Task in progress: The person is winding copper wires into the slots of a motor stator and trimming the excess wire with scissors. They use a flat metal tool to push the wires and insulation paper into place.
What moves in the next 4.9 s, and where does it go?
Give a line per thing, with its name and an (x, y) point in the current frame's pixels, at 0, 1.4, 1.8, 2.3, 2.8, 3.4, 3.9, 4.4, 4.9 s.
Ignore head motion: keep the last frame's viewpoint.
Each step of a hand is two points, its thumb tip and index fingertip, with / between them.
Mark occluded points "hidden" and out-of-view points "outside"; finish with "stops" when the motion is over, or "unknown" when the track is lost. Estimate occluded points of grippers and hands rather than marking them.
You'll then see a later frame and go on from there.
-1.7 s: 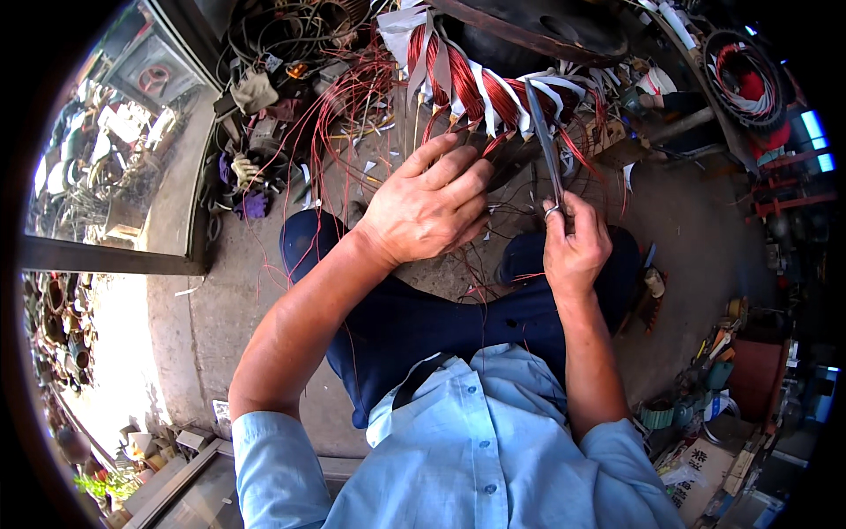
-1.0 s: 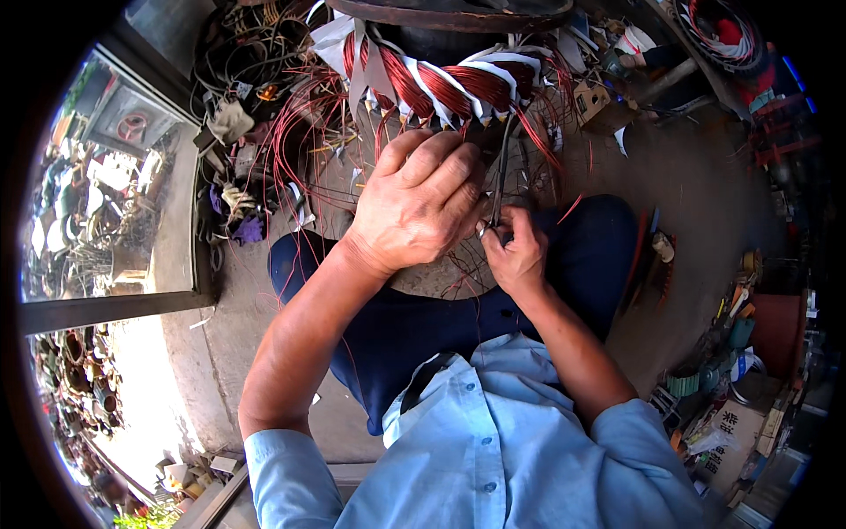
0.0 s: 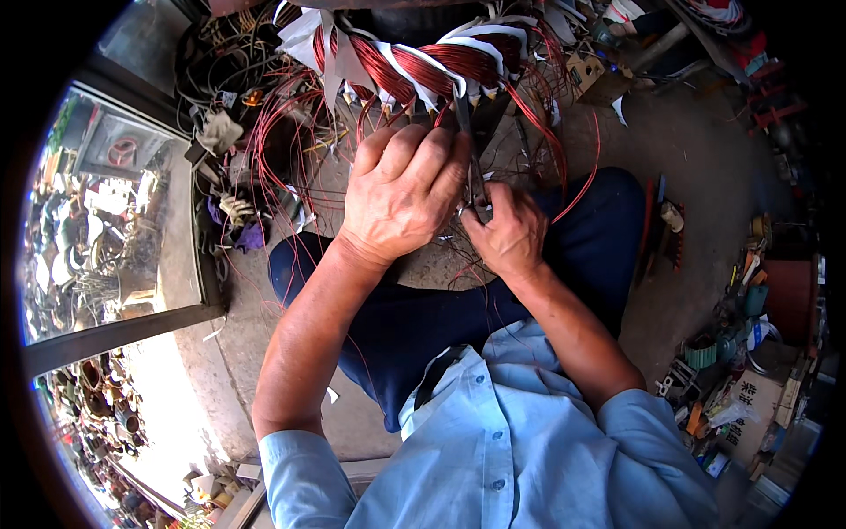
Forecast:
metal scissors: (471, 159) (479, 146) (486, 144) (477, 131) (478, 129) (470, 125) (449, 136) (525, 242) (431, 186)
left hand: (443, 179)/(467, 136) (441, 182)/(463, 142) (444, 182)/(466, 143) (409, 105)/(438, 60) (415, 94)/(434, 61) (410, 94)/(430, 60) (398, 88)/(415, 56) (364, 146)/(385, 112) (365, 138)/(374, 104)
right hand: (463, 210)/(481, 191) (479, 189)/(489, 176) (490, 183)/(501, 169) (492, 174)/(507, 157) (496, 166)/(509, 148) (494, 168)/(507, 153) (484, 179)/(493, 164) (462, 261)/(494, 221) (410, 249)/(428, 224)

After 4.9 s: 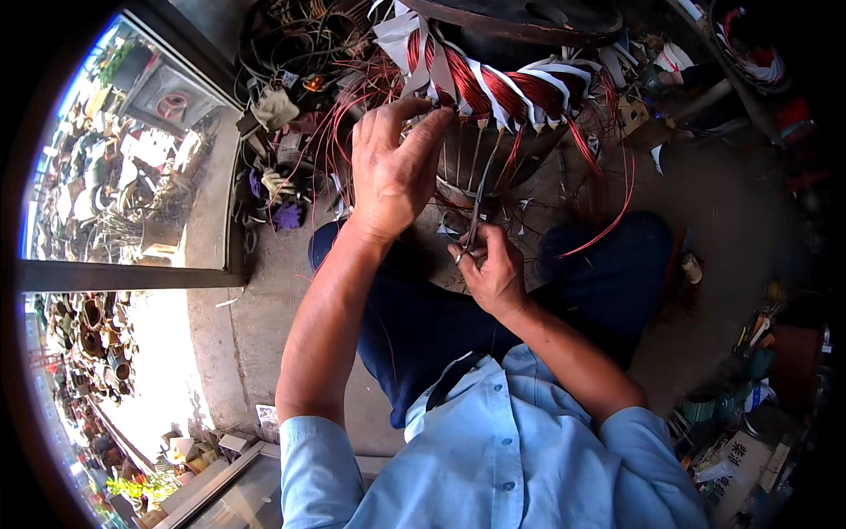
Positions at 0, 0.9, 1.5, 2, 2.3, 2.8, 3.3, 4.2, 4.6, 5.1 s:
metal scissors: (478, 198) (514, 195) (517, 180) (530, 173) (535, 170) (538, 167) (525, 203) (527, 248) (524, 228) (609, 128)
left hand: (433, 140)/(449, 111) (463, 131)/(465, 110) (462, 131)/(465, 110) (462, 139)/(467, 111) (463, 139)/(467, 112) (462, 139)/(468, 112) (519, 150)/(492, 116) (511, 127)/(477, 112) (485, 124)/(477, 110) (506, 131)/(484, 111)
right hand: (449, 253)/(470, 233) (485, 239)/(510, 228) (489, 222)/(513, 212) (502, 216)/(522, 211) (508, 213)/(527, 210) (518, 211)/(534, 211) (513, 220)/(528, 215) (509, 289)/(526, 278) (498, 277)/(519, 266) (671, 185)/(675, 155)

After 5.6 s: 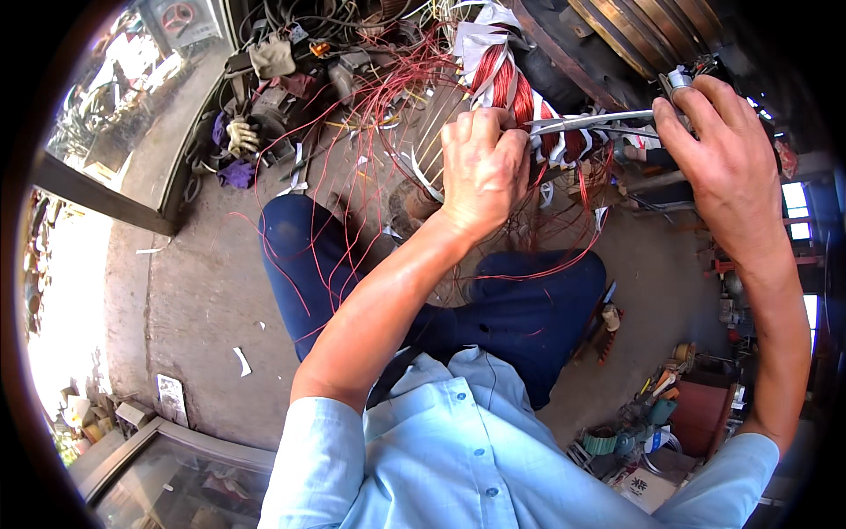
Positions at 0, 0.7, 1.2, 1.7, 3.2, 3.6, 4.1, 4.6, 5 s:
metal scissors: (601, 120) (583, 113) (583, 118) (567, 115) (638, 190) (572, 229) (493, 254) (540, 228) (560, 230)
left hand: (522, 150)/(524, 138) (524, 147)/(525, 133) (523, 158)/(527, 146) (523, 158)/(525, 148) (527, 189)/(550, 147) (473, 128)/(477, 96) (480, 107)/(474, 78) (535, 141)/(561, 105) (557, 171)/(591, 127)
right hand: (690, 137)/(674, 104) (666, 112)/(666, 93) (655, 110)/(667, 101) (641, 98)/(645, 80) (673, 247)/(675, 229) (575, 286)/(584, 275) (499, 305)/(511, 290) (519, 286)/(534, 280) (517, 297)/(532, 290)

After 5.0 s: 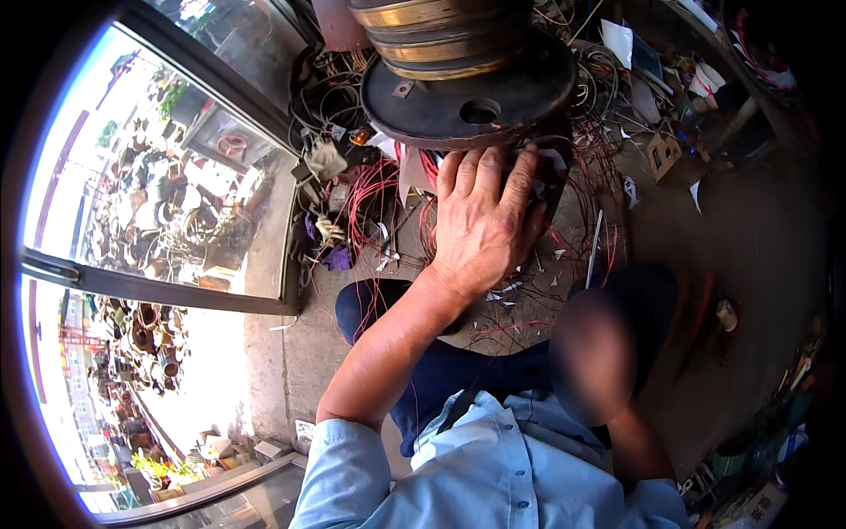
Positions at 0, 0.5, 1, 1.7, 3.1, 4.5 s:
metal scissors: (594, 254) (533, 265) (547, 248) (490, 247) (521, 246) (490, 246)
left hand: (531, 208)/(532, 147) (449, 250)/(426, 210) (481, 254)/(473, 210) (420, 204)/(416, 165) (425, 162)/(437, 151) (377, 150)/(389, 133)
right hand: (558, 338)/(572, 328) (506, 358)/(518, 347) (482, 350)/(497, 327) (471, 322)/(487, 308) (493, 302)/(512, 300) (465, 311)/(494, 309)

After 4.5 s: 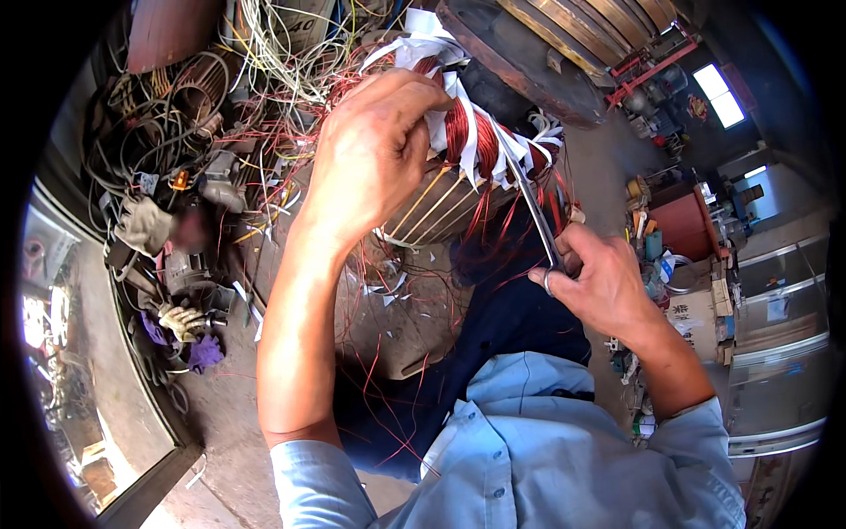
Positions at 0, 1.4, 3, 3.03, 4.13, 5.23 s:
metal scissors: (535, 212) (580, 145) (560, 226) (561, 219) (533, 108) (529, 120)
left hand: (398, 124)/(439, 99) (410, 135)/(453, 104) (452, 244)/(477, 190) (458, 249)/(478, 199) (457, 138)/(455, 82) (454, 142)/(444, 91)
right hand: (539, 278)/(569, 258) (583, 159)/(577, 190) (597, 288)/(595, 261) (598, 281)/(597, 254) (608, 34)/(557, 20) (581, 59)/(563, 48)

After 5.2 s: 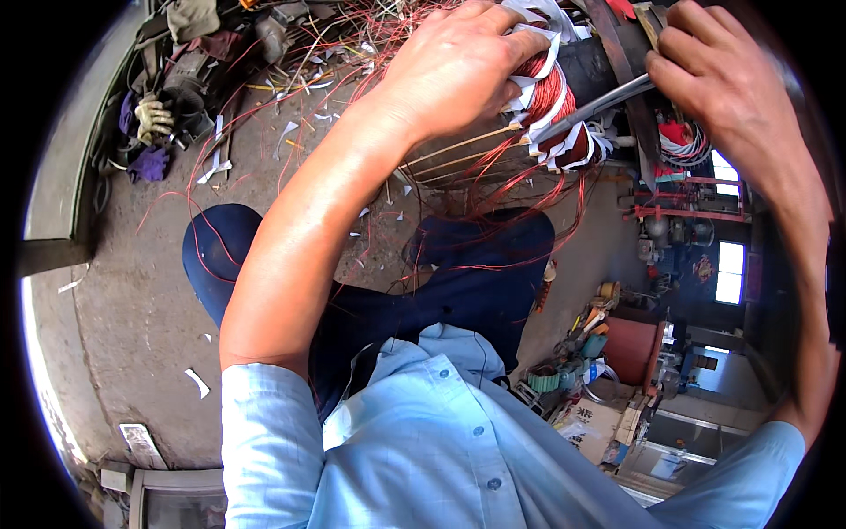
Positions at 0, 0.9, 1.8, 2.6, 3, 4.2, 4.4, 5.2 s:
metal scissors: (601, 103) (545, 260) hidden hidden hidden hidden hidden (555, 230)
motor stator with red copper windings: (555, 101) (555, 101) (544, 107) (559, 110) (551, 124) (527, 97) (524, 90) (541, 97)
left hand: (521, 80)/(544, 37) (509, 132)/(548, 88) (563, 143)/(582, 120) (570, 130)/(586, 106) (570, 121)/(571, 104) (536, 66)/(535, 50) (532, 59)/(532, 47) (544, 208)/(570, 176)
right hand: (678, 87)/(670, 67) (542, 291)/(549, 282) outside (612, 4)/(594, 3) (618, 7)/(599, 6) (612, 16)/(595, 19) (606, 13)/(590, 16) (524, 267)/(526, 243)

